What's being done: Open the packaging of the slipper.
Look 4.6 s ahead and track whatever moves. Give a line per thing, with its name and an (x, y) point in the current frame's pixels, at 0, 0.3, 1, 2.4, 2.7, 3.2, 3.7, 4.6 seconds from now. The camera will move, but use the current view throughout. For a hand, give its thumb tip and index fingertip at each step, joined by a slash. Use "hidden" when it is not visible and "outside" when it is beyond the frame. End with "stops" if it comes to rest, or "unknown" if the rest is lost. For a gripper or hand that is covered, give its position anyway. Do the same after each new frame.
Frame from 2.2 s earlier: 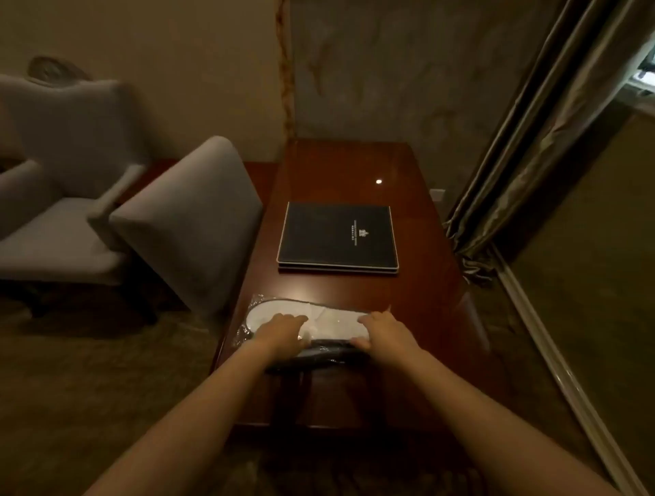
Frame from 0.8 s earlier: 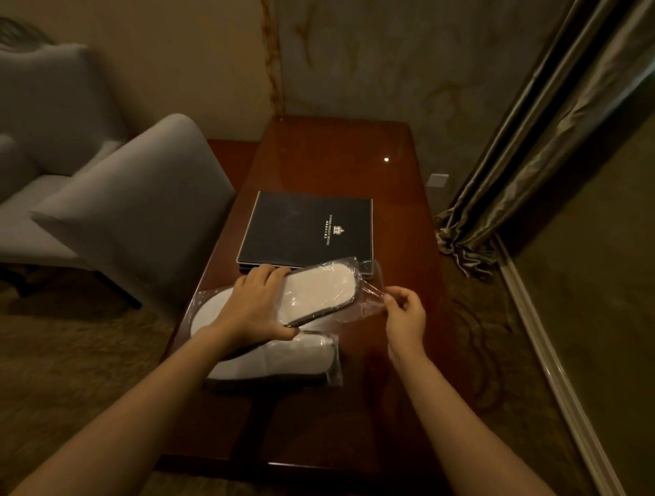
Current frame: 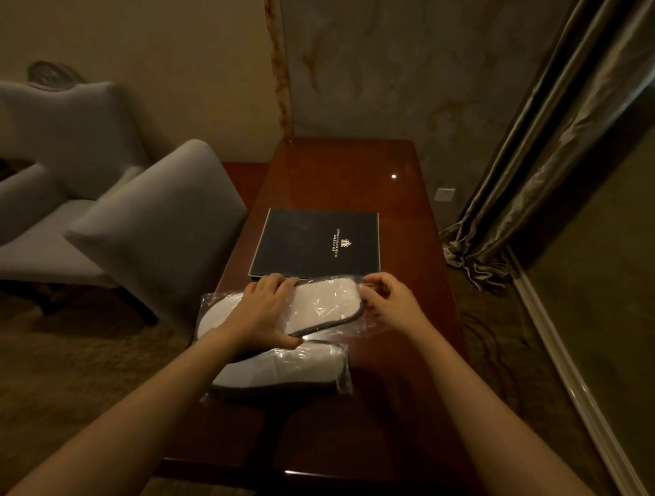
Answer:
white slipper with dark trim: (281, 310) (278, 314) (308, 304) (351, 306) (346, 311) stops
stacked pair of white slippers: (278, 368) (278, 368) (278, 368) (278, 368) (275, 369) (265, 364) (255, 315) (244, 329)
clear plastic slipper bag: (289, 310) (282, 313) (275, 301) (288, 305) stops
clear plastic slipper bag: (281, 370) (281, 370) (281, 370) (281, 370) (276, 372) (267, 364) (261, 315) (239, 330)
left hand: (304, 342)/(299, 277) (292, 347)/(290, 275) (293, 336)/(304, 269) (317, 394)/(320, 331) (307, 394)/(314, 338) (306, 387)/(310, 324) (286, 337)/(280, 273) (277, 355)/(274, 282)
right hand: (358, 286)/(360, 280) (347, 286)/(348, 276) (340, 295)/(340, 275) (388, 328)/(401, 319) (341, 344)/(344, 338) (341, 332)/(342, 335) (342, 288)/(345, 289) (289, 301)/(292, 284)

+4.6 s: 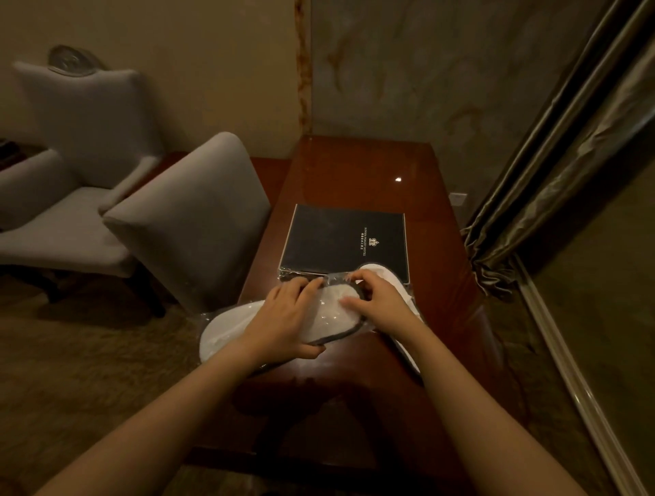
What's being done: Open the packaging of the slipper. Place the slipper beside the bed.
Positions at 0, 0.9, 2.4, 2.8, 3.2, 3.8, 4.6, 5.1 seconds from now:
white slipper with dark trim: (399, 303) (399, 303) (404, 312) (409, 309) (396, 267) outside outside outside
stacked pair of white slippers: (281, 322) (332, 321) (449, 282) (447, 291) (433, 242) (95, 271) outside outside
clear plastic slipper bag: (283, 322) (296, 320) (309, 333) (309, 333) (309, 333) (309, 333) hidden hidden
left hand: (325, 348)/(320, 277) (319, 356)/(325, 281) (405, 336)/(395, 338) (400, 330)/(380, 329) (377, 283)/(363, 276) outside outside outside
right hand: (338, 296)/(340, 279) (349, 301)/(346, 293) (471, 297)/(479, 297) (470, 305)/(475, 303) (457, 257)/(460, 254) (119, 287)/(136, 268) outside outside

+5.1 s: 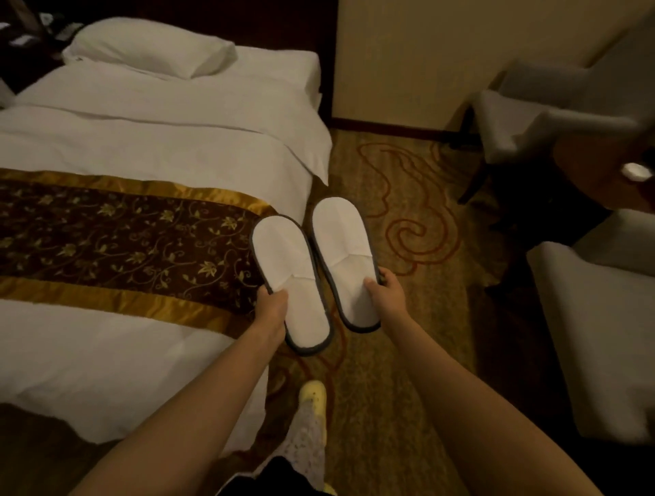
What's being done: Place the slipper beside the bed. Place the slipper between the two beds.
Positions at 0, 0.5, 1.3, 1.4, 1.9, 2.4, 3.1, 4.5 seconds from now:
white slipper with dark trim: (292, 281) (293, 221) (313, 268) (317, 283) (319, 329) (312, 339) (313, 318) outside
stacked pair of white slippers: (347, 263) (330, 202) (327, 237) (329, 254) (327, 293) (315, 300) (335, 282) hidden
left hand: (287, 290)/(277, 283) (292, 227)/(282, 225) (321, 272)/(308, 280) (324, 288)/(312, 294) (325, 331)/(316, 338) (317, 342)/(309, 349) (315, 322)/(298, 323) outside
right hand: (366, 277)/(374, 269) (348, 204)/(351, 202) (340, 234)/(335, 231) (342, 251)/(337, 248) (335, 289)/(332, 285) (325, 294)/(324, 290) (306, 297)/(291, 298) outside

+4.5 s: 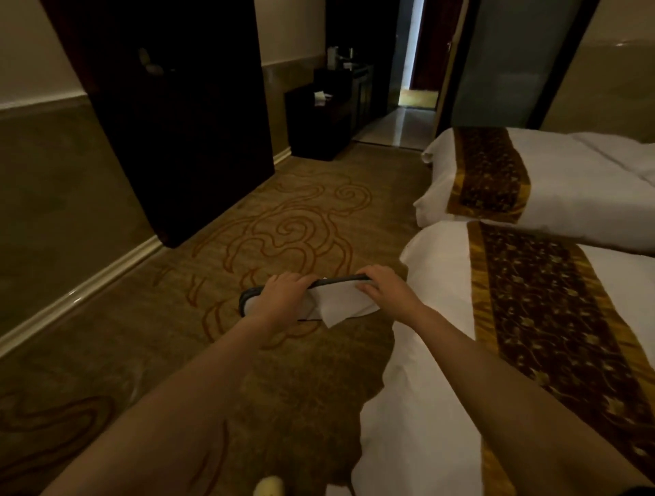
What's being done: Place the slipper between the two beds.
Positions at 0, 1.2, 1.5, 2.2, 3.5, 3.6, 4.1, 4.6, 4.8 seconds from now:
white slipper with dark trim: (312, 302) (383, 158) (403, 148) (455, 137) (542, 166) (548, 171) (534, 236) (531, 273) (534, 278)
left hand: (307, 302)/(314, 274) (381, 153)/(386, 148) (401, 144)/(407, 142) (456, 133)/(462, 131) (544, 162)/(551, 167) (548, 169)/(555, 172) (531, 233)/(533, 236) (515, 261)/(518, 265) (514, 261)/(516, 264)
right hand: (357, 282)/(355, 278) (404, 150)/(404, 151) (422, 142)/(422, 144) (472, 137)/(474, 139) (557, 167)/(567, 170) (563, 171)/(578, 175) (531, 231)/(540, 242) (531, 273)/(540, 278) (537, 279)/(547, 282)

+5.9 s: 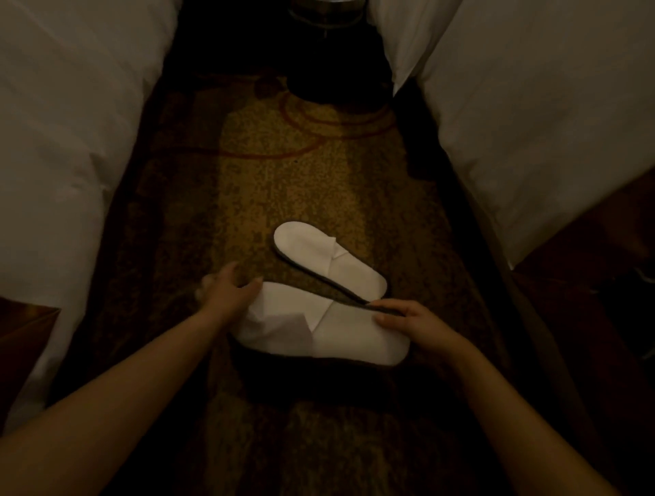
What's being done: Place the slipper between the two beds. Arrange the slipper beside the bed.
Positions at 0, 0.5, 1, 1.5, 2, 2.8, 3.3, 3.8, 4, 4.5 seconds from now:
white slipper with dark trim: (330, 261) (330, 261) (331, 257) (324, 230) (314, 207) (314, 207) (314, 207) (314, 207) hidden hidden
white slipper with dark trim: (319, 327) (323, 334) (320, 338) (320, 338) (322, 336) (326, 328) (341, 329) (341, 329) (341, 329) hidden
left hand: (258, 279)/(235, 264) (263, 310)/(262, 294) (282, 270)/(271, 237) (285, 251)/(271, 238) (273, 307)/(255, 283) (277, 294)/(258, 287) (436, 16)/(361, 50) unknown
right hand: (369, 315)/(360, 305) (375, 322)/(381, 312) (378, 299)/(392, 287) (373, 252)/(375, 235) (382, 294)/(384, 283) (388, 303)/(402, 292) outside unknown

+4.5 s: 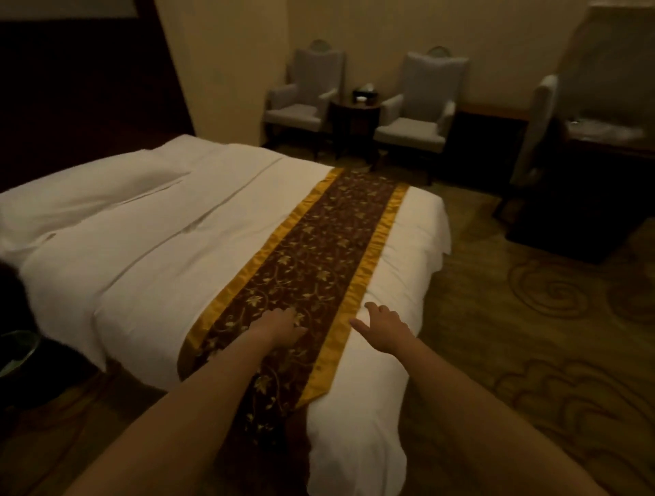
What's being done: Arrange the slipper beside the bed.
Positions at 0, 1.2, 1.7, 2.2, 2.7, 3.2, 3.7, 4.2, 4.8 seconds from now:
left hand: (304, 326)/(291, 309) (512, 216)/(500, 212) (507, 192)/(499, 190) (496, 172)/(486, 173) (483, 153)/(475, 157) (454, 139)/(445, 143) (427, 141)/(422, 147) (395, 140)/(390, 147) (376, 140)/(376, 147)
right hand: (349, 318)/(367, 304) (538, 226)/(548, 230) (532, 196)/(539, 201) (526, 171)/(530, 176) (513, 145)/(515, 149) (471, 132)/(469, 135) (433, 132)/(427, 133) (394, 128)/(388, 131) (360, 133)/(354, 137)

